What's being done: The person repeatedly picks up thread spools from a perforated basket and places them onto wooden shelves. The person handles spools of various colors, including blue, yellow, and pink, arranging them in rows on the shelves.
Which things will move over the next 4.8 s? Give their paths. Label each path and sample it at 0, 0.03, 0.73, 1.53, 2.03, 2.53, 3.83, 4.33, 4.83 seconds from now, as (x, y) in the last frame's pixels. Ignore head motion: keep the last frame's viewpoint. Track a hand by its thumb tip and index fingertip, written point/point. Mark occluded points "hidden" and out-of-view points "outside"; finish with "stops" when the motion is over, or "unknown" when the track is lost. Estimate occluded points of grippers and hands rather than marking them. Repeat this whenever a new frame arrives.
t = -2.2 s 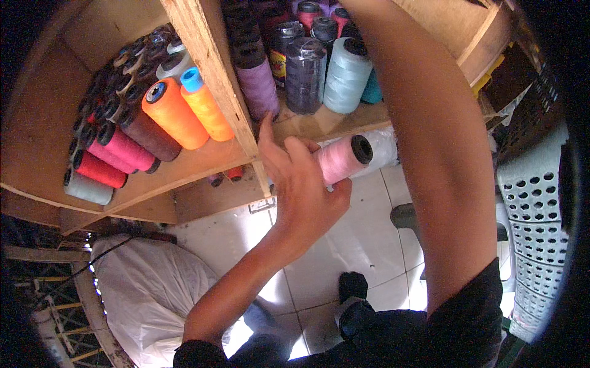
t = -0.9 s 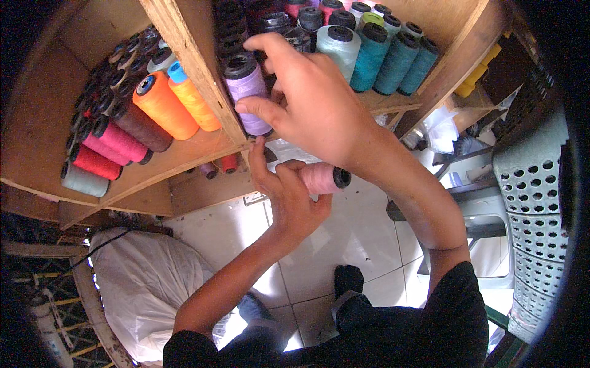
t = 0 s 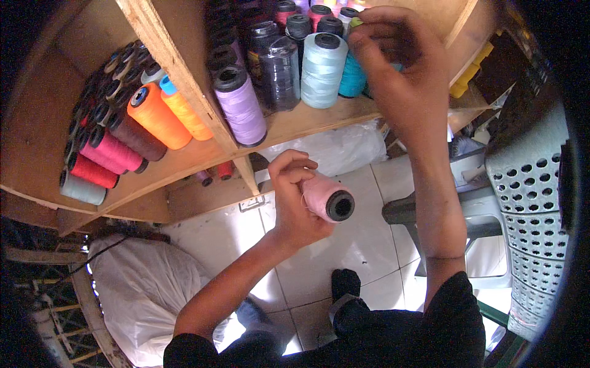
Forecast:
light pink thread spool: (326, 199) (327, 199) (318, 172) (306, 160) (327, 161) (315, 148) stops
plastic-wrapped dark navy spool: (280, 75) (280, 75) (280, 75) (280, 75) (280, 75) (294, 15) hidden hidden hidden
left hand: (339, 197)/(309, 172) (339, 196)/(310, 171) (341, 181)/(309, 153) (300, 151)/(287, 129) (341, 167)/(313, 134) (338, 161)/(312, 134) (334, 161)/(311, 132) stops
right hand: (363, 33)/(372, 21) (351, 40)/(362, 22) (376, 3)/outside (374, 10)/(367, 2) (297, 42)/(301, 17) outside (281, 7)/(273, 0) (250, 12)/(259, 0) outside

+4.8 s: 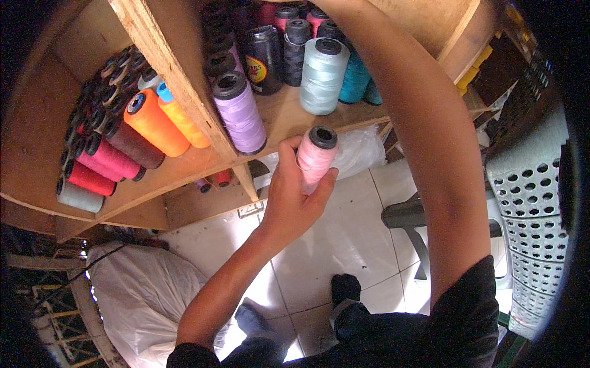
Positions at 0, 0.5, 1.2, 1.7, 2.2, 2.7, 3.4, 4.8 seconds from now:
right hand: outside outside outside outside outside (240, 11)/(242, 7) outside outside

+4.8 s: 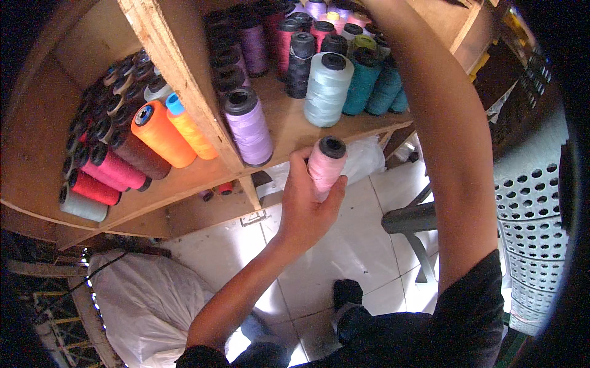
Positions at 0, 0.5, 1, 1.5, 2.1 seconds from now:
black spool with yellow label: hidden hidden hidden (386, 24) (314, 31)
lavender thread spool: (316, 9) (310, 10) (301, 12) (286, 15) (266, 54)
right hand: outside (298, 3)/outside outside outside (254, 10)/(267, 7)

